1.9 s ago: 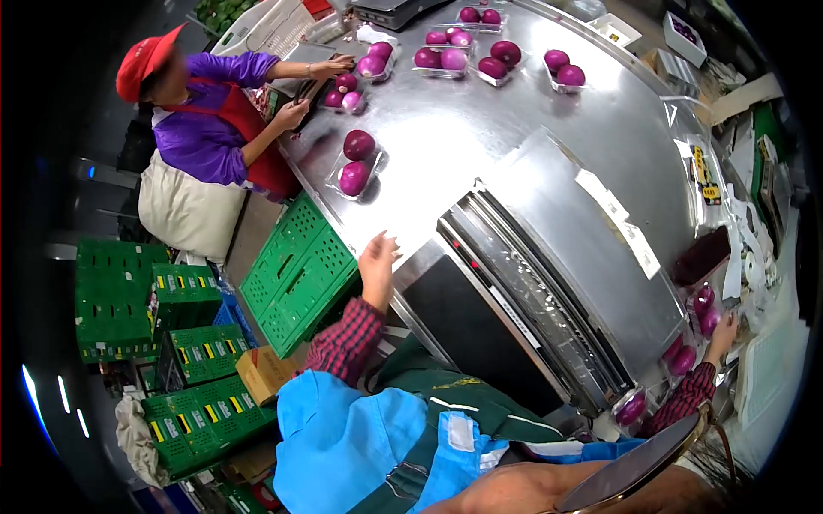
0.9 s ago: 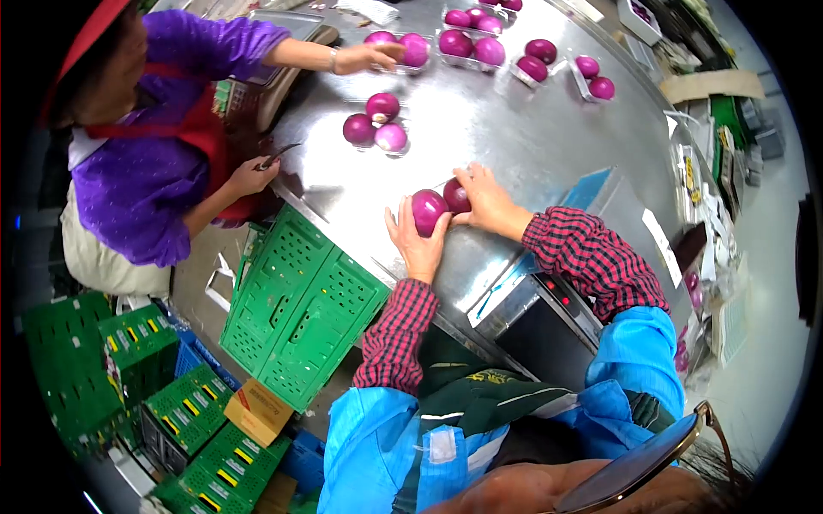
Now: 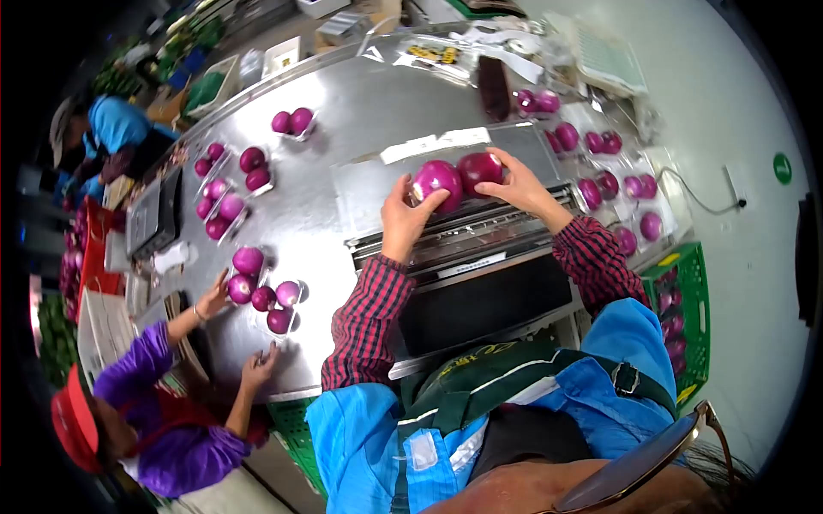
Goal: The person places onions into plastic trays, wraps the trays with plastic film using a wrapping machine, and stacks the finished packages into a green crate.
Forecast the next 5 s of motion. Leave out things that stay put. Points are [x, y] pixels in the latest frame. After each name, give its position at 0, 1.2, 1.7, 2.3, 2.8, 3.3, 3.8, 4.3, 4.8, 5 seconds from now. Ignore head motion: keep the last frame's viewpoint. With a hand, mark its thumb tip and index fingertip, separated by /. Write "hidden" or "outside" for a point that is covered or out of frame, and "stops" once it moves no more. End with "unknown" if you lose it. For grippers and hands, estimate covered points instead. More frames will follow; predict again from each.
clear tray of two red onions: [458, 180] [460, 178] [503, 292] [493, 328] [488, 349] [522, 363] [618, 197] [577, 107] hidden hidden
clear plastic wrapping film: [469, 236] [433, 150] [480, 291] [485, 323] [484, 340] [454, 244] stops
left hand: [443, 194]/[408, 178] [415, 139]/[413, 147] [452, 268]/[462, 280] [441, 353]/[452, 360] [478, 360]/[480, 352] [511, 367]/[510, 349] [596, 245]/[585, 229] [537, 244]/[532, 237] [268, 323]/[260, 327] [268, 307]/[250, 315]
right hand: [480, 190]/[488, 154] [487, 119]/[480, 117] [542, 238]/[532, 253] [560, 296]/[555, 309] [511, 352]/[498, 343] [536, 344]/[518, 340] [648, 196]/[628, 186] [598, 113]/[600, 107] [394, 134]/[382, 132] [252, 278]/[238, 271]

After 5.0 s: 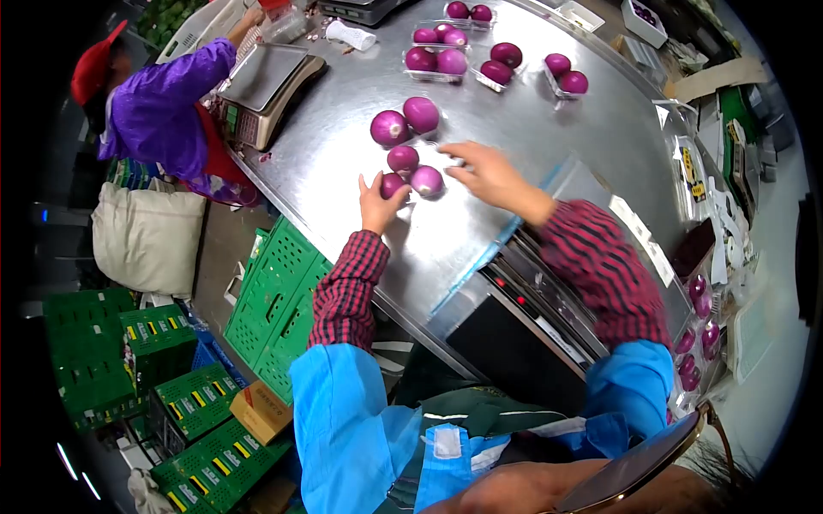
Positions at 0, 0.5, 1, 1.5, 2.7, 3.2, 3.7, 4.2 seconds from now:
clear tray of three red onions: [409, 176] [414, 186] [476, 168] [637, 284] [639, 297] [639, 287] [645, 292] [645, 292]
clear plastic wrapping film: [572, 315] [572, 315] [572, 315] [572, 315] [572, 315] [572, 315] [579, 312] [579, 338]
left hand: [408, 190]/[382, 174] [382, 191]/[362, 181] [432, 184]/[419, 148] [636, 298]/[634, 266] [638, 302]/[650, 258] [638, 270]/[633, 243] [569, 283]/[562, 270] [542, 331]/[542, 297]
right hand: [451, 172]/[442, 149] [417, 154]/[421, 141] [514, 152]/[521, 144] [665, 314]/[666, 306] [658, 319]/[684, 303] [669, 295]/[683, 282] [642, 359]/[650, 366] [656, 398]/[653, 388]

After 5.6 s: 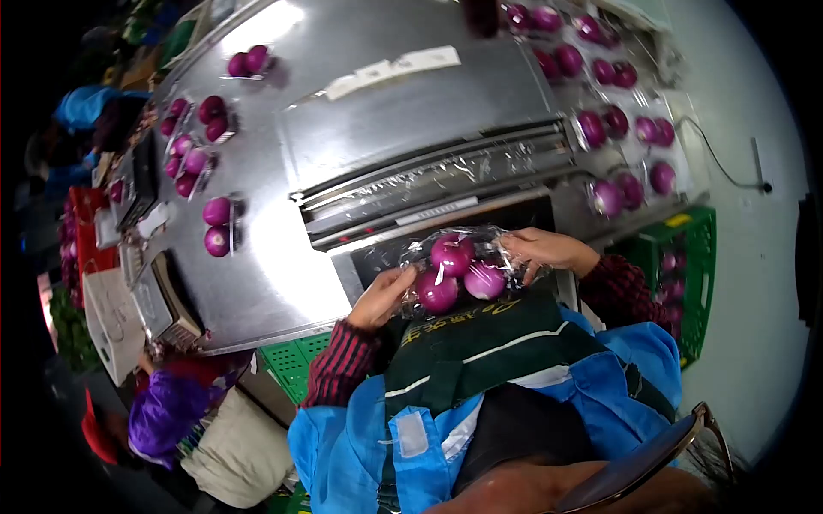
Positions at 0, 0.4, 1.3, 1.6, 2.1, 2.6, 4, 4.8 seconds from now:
clear tray of three red onions: [457, 272] [475, 295] [491, 339] [571, 264] [656, 342] hidden hidden hidden
clear tray of two red onions: [219, 226] [219, 226] [219, 226] [219, 226] [219, 226] [219, 226] [290, 129] [429, 105]
clear plastic wrapping film: [457, 260] [477, 284] [427, 179] [427, 179] [427, 179] [427, 179] [427, 179] [445, 192]
left hand: [412, 270]/[426, 277] [384, 319]/[397, 327] [475, 330]/[479, 317] [555, 272]/[547, 255] [610, 312]/[607, 294] [581, 295]/[575, 277] [255, 206]/[234, 173] [376, 250]/[356, 221]
right hand: [504, 243]/[496, 253] [554, 260]/[549, 274] [514, 336]/[507, 328] [620, 285]/[609, 257] [674, 356]/[666, 344] [641, 337]/[635, 335] [282, 134]/[275, 88] [552, 168]/[542, 165]

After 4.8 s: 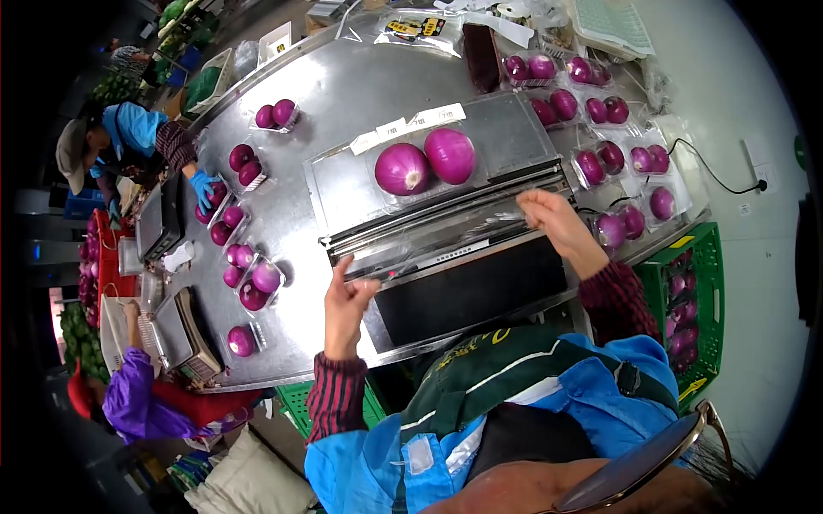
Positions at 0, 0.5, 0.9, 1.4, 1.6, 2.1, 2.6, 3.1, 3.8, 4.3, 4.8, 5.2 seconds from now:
clear tray of two red onions: [426, 162] [426, 162] [425, 200] [461, 306] [462, 318] [471, 342] [499, 376] [646, 323] [645, 392] hidden hidden hidden
clear tray of two red onions: [260, 285] [260, 285] [260, 285] [260, 285] [260, 285] [260, 285] [260, 285] [260, 285] [260, 285] [260, 285] [260, 285] [256, 269]
clear plastic wrapping film: [441, 240] [392, 123] [420, 195] [460, 294] [464, 308] [472, 331] [461, 226] stops
left hand: [375, 287]/[360, 263] [330, 122]/[338, 128] [357, 185]/[379, 189] [402, 286]/[419, 298] [405, 346]/[417, 352] [455, 354]/[455, 345] [454, 373]/[478, 347] [627, 356]/[629, 322] [613, 327]/[605, 321] [544, 290]/[539, 275] [238, 321]/[245, 316] [246, 307]/[244, 302]
right hand: [524, 205]/[517, 204] [432, 74]/[421, 74] [455, 145]/[455, 165] [502, 261]/[493, 289] [528, 296]/[523, 309] [493, 336]/[486, 332] [516, 334]/[498, 345] [681, 344]/[671, 320] [658, 397]/[655, 402] [696, 253]/[698, 243] [254, 238]/[261, 237] [267, 237]/[272, 237]

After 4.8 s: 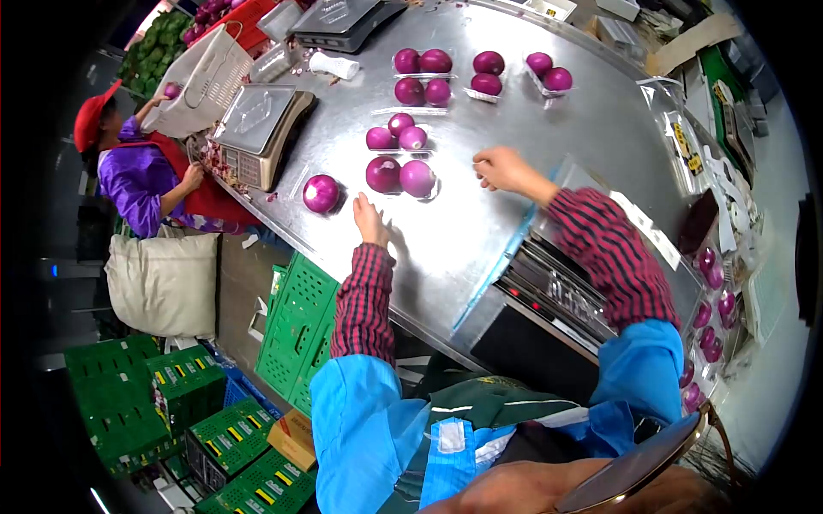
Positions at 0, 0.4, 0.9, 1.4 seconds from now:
clear tray of two red onions: [400, 176] [428, 176] [646, 280] [657, 296]
left hand: [358, 195]/[364, 194] [392, 199]/[389, 190] [612, 276]/[616, 256] [577, 311]/[580, 287]
right hand: [476, 167]/[475, 168] [468, 166]/[470, 170] [677, 297]/[674, 294] [661, 360]/[662, 354]

